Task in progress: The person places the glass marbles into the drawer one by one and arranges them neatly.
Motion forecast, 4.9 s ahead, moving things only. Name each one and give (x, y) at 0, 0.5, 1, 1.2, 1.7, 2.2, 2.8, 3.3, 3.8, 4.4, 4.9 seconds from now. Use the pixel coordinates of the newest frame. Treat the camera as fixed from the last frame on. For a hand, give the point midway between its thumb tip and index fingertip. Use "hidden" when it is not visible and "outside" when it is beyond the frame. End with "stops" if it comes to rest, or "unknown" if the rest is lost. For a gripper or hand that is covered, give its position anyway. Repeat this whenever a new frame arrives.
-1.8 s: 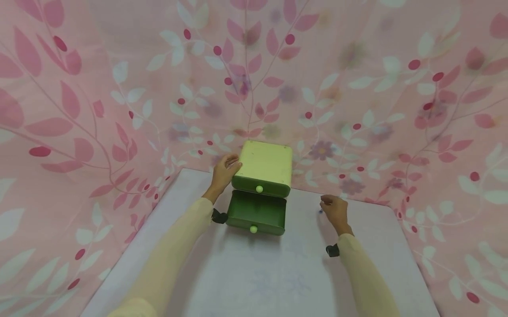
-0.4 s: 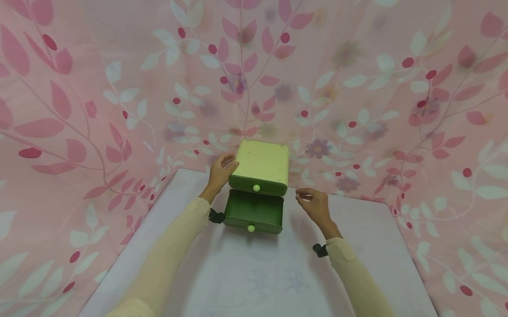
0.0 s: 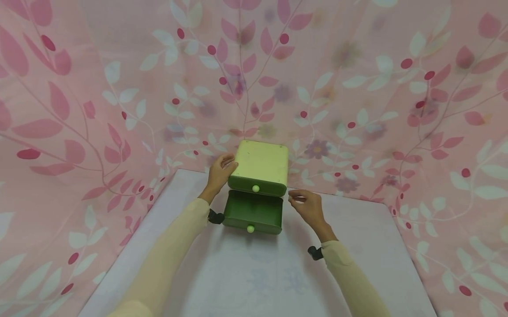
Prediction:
small glass marble: (290, 197) (285, 201) (280, 202) (277, 203) (269, 205) (264, 207) (263, 210) hidden hidden hidden hidden
right hand: (288, 197) (284, 201) (279, 201) (276, 202) (267, 205) (262, 207) (260, 211) stops

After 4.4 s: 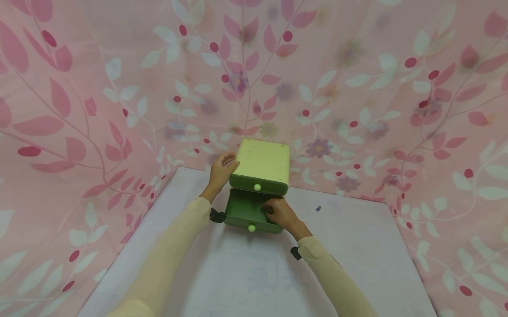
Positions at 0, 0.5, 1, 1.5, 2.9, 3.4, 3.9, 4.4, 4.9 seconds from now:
right hand: (263, 212) (262, 212) (262, 212) (262, 212) (262, 210) (269, 207) (283, 203) (296, 205) (306, 207)

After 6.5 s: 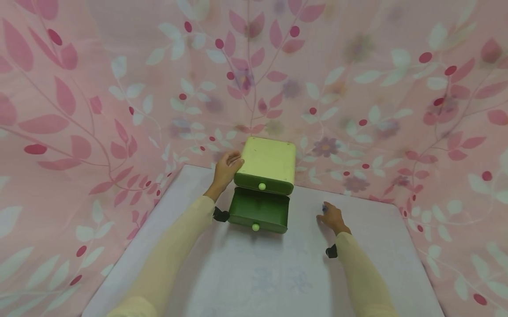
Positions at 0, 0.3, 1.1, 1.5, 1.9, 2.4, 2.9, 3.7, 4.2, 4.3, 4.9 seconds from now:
dark glass marble: (325, 208) (321, 209) (319, 210) (318, 210) (319, 207) (314, 203) (307, 201) (290, 200) (280, 203) (278, 205) (273, 210)
blue glass marble: (324, 210) (320, 212) (309, 211) stops
right hand: (321, 210) (316, 211) (314, 211) (317, 214) (317, 209) (313, 202) (304, 200) (288, 201) (278, 204) (276, 205) (270, 211)

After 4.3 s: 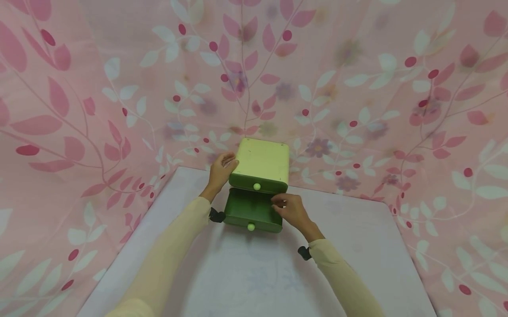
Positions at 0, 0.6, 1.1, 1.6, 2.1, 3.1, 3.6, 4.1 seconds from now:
dark glass marble: (273, 204) (268, 210) hidden hidden hidden hidden (266, 221) (266, 221)
right hand: (271, 205) (265, 211) (265, 213) (265, 213) (265, 213) (265, 213) (272, 206) (289, 199)

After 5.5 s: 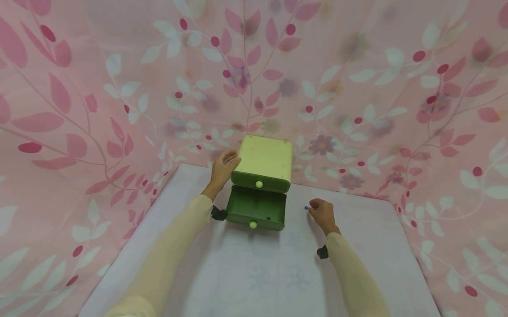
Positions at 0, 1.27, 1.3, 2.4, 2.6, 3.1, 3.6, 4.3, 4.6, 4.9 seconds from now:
blue glass marble: (306, 208) (307, 209) (307, 209) (297, 200) (295, 199) (289, 199) (279, 202) (267, 207) stops
right hand: (309, 207) (305, 212) (305, 212) (295, 199) (293, 198) (287, 199) (278, 202) (267, 207) stops

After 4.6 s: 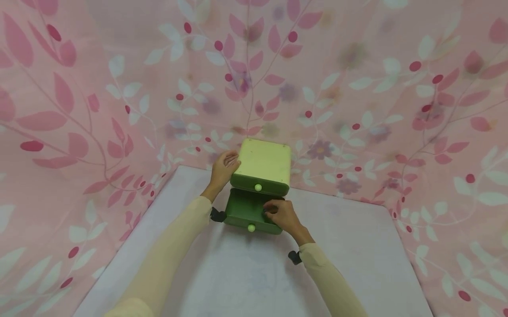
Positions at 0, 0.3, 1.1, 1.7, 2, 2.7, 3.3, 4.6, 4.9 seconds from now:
right hand: (263, 212) (262, 212) (262, 215) (263, 215) (263, 215) (260, 210) (255, 215) (246, 235) (245, 234)

